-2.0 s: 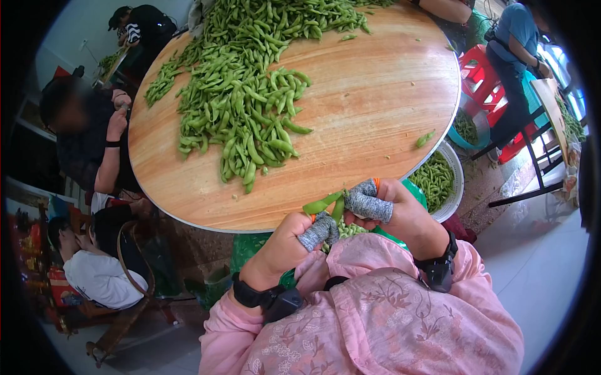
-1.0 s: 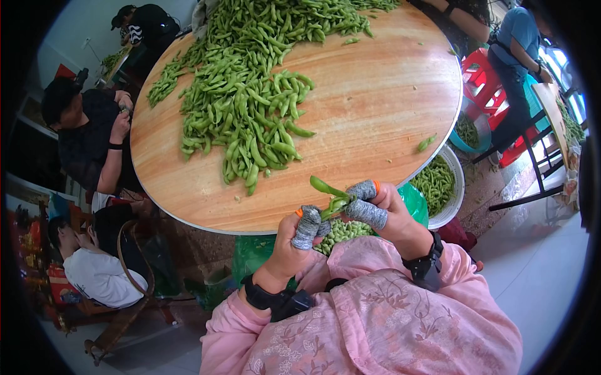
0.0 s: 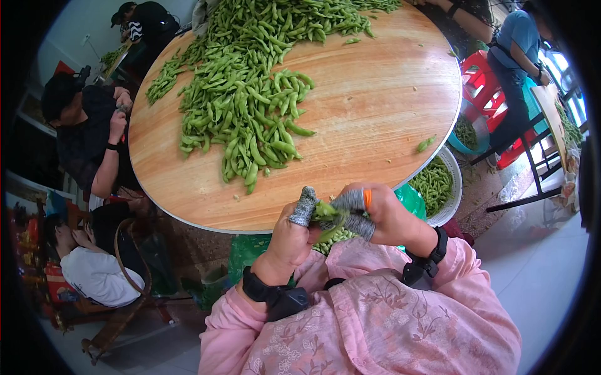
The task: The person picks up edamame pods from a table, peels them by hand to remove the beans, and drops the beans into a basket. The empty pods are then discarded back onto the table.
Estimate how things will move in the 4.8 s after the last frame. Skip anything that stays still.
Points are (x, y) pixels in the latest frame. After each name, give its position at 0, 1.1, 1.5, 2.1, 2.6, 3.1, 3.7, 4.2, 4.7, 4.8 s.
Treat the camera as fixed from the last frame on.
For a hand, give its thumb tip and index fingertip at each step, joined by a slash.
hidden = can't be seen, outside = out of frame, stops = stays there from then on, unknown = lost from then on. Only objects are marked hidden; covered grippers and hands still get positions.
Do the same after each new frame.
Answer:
green edamame pod: (324, 208) (337, 204) (334, 205) (330, 207) hidden hidden hidden hidden hidden hidden
green edamame pod: (331, 228) (346, 216) (329, 220) (340, 209) hidden hidden hidden hidden hidden hidden
green edamame pod: hidden hidden hidden hidden hidden (300, 191) (324, 196) (329, 200) (336, 208) (335, 209)
left hand: (303, 191)/(325, 201) (329, 214)/(337, 208) (325, 208)/(333, 210) (331, 216)/(333, 200) (277, 156)/(277, 141) (283, 185)/(280, 173) (313, 201)/(313, 195) (325, 219)/(323, 208) (330, 228)/(326, 217) (335, 233)/(333, 222)
right hand: (340, 219)/(333, 211) (343, 210)/(345, 215) (342, 223)/(343, 222) (342, 210)/(340, 211) (467, 166)/(465, 159) (381, 192)/(377, 180) (347, 197)/(337, 191) (355, 196)/(345, 198) (350, 203)/(346, 216) (348, 203)/(344, 214)

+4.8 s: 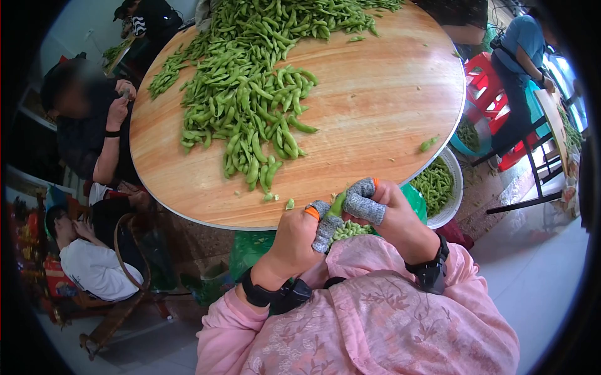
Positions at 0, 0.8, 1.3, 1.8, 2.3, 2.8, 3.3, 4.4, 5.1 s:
green edamame pod: (336, 205) (333, 208) (328, 218) hidden hidden hidden hidden hidden hidden
green edamame pod: hidden hidden hidden hidden hidden (326, 195) (323, 198) (338, 206) (333, 213)
left hand: (336, 231)/(334, 219) (329, 216)/(331, 215) (325, 230)/(330, 217) (291, 214)/(286, 206) (280, 175)/(268, 166) (308, 203)/(310, 191) (322, 211)/(326, 209) (334, 223)/(337, 223) (315, 205)/(326, 218)
right hand: (349, 200)/(345, 211) (343, 216)/(343, 216) (339, 222)/(340, 226) (464, 164)/(465, 153) (376, 199)/(372, 188) (343, 209)/(336, 198) (350, 196)/(342, 192) (349, 204)/(343, 213) (345, 215)/(339, 211)

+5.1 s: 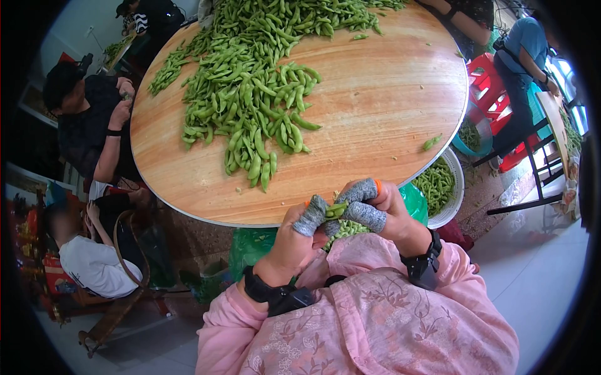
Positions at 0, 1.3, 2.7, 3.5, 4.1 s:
green edamame pod: (336, 210) (323, 207) (391, 183) hidden hidden
left hand: (318, 202)/(329, 215) (330, 214)/(330, 205) (339, 242)/(338, 239) (283, 147)/(285, 137) (330, 202)/(336, 197)
right hand: (348, 213)/(342, 208) (335, 204)/(333, 208) (401, 179)/(399, 177) (373, 184)/(367, 174) (356, 188)/(344, 195)

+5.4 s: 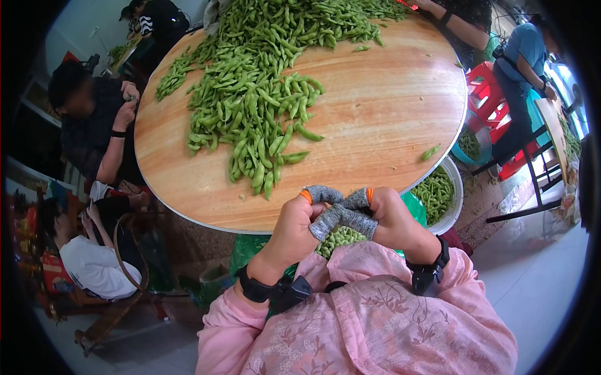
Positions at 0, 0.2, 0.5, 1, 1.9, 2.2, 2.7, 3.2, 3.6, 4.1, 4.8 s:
green edamame pod: (331, 208) (329, 210) (344, 207) (342, 214) (338, 217) (337, 218) (344, 215) (348, 209) (350, 206) (349, 203) (344, 214)
left hand: (341, 213)/(339, 203) (318, 200)/(319, 195) (335, 216)/(335, 206) (337, 230)/(335, 211) (347, 229)/(342, 224) (337, 224)/(338, 222) (333, 225)/(340, 221) (335, 221)/(338, 213) (337, 227)/(337, 219) (346, 228)/(345, 227) (327, 223)/(331, 216)
right hand: (342, 220)/(343, 220) (358, 202)/(350, 193) (359, 205)/(345, 204) (355, 210)/(347, 217) (351, 222)/(349, 224) (348, 221)/(349, 224) (357, 209)/(354, 212) (364, 198)/(358, 203) (354, 211)/(343, 213) (348, 214)/(341, 210) (342, 226)/(336, 219)

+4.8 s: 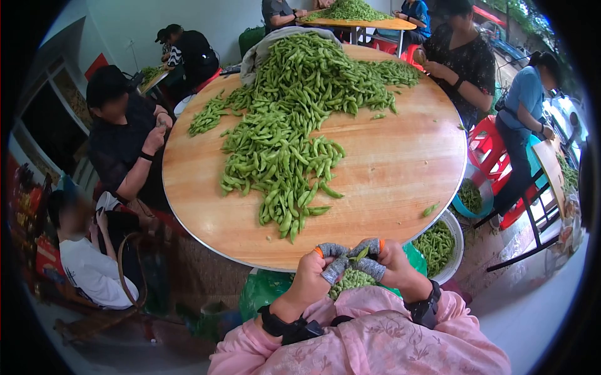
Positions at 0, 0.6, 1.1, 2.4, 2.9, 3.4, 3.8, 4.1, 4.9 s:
green edamame pod: (359, 255) (372, 263) hidden hidden hidden hidden hidden hidden hidden
green edamame pod: hidden hidden hidden (354, 232) (351, 235) (343, 243) (341, 243) (336, 245) (348, 272)
left hand: (345, 262)/(348, 257) (334, 286)/(350, 276) (336, 261)/(347, 249) (348, 244)/(350, 238) (348, 252)/(347, 243) (334, 250)/(333, 247) (344, 258)/(341, 253) (332, 250)/(336, 250) (343, 268)/(349, 264)
right hand: (356, 264)/(352, 259) (383, 267)/(380, 258) (463, 247)/(465, 245) (365, 234)/(360, 244) (356, 240)/(352, 247) (349, 248)/(344, 252) (347, 250)/(346, 252) (341, 254)/(341, 257) (364, 272)/(357, 266)

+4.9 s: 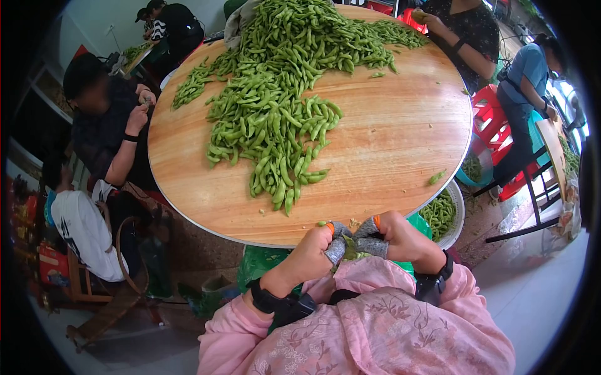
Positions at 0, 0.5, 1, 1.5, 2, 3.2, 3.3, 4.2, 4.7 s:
green edamame pod: (350, 248) (365, 263) hidden hidden hidden hidden hidden hidden hidden
left hand: (345, 244)/(352, 240) (364, 241)/(369, 222) (318, 129)/(309, 128) (324, 156)/(315, 148) (345, 216)/(345, 197) (345, 233)/(341, 224) (338, 235)/(337, 225) (340, 230)/(339, 229) (342, 224)/(336, 218)
right hand: (369, 248)/(361, 242) (375, 258)/(375, 256) (467, 207)/(468, 203) (370, 208)/(363, 193) (354, 218)/(348, 211) (366, 214)/(359, 223) (366, 214)/(360, 225) (355, 214)/(351, 224) (349, 216)/(348, 225)

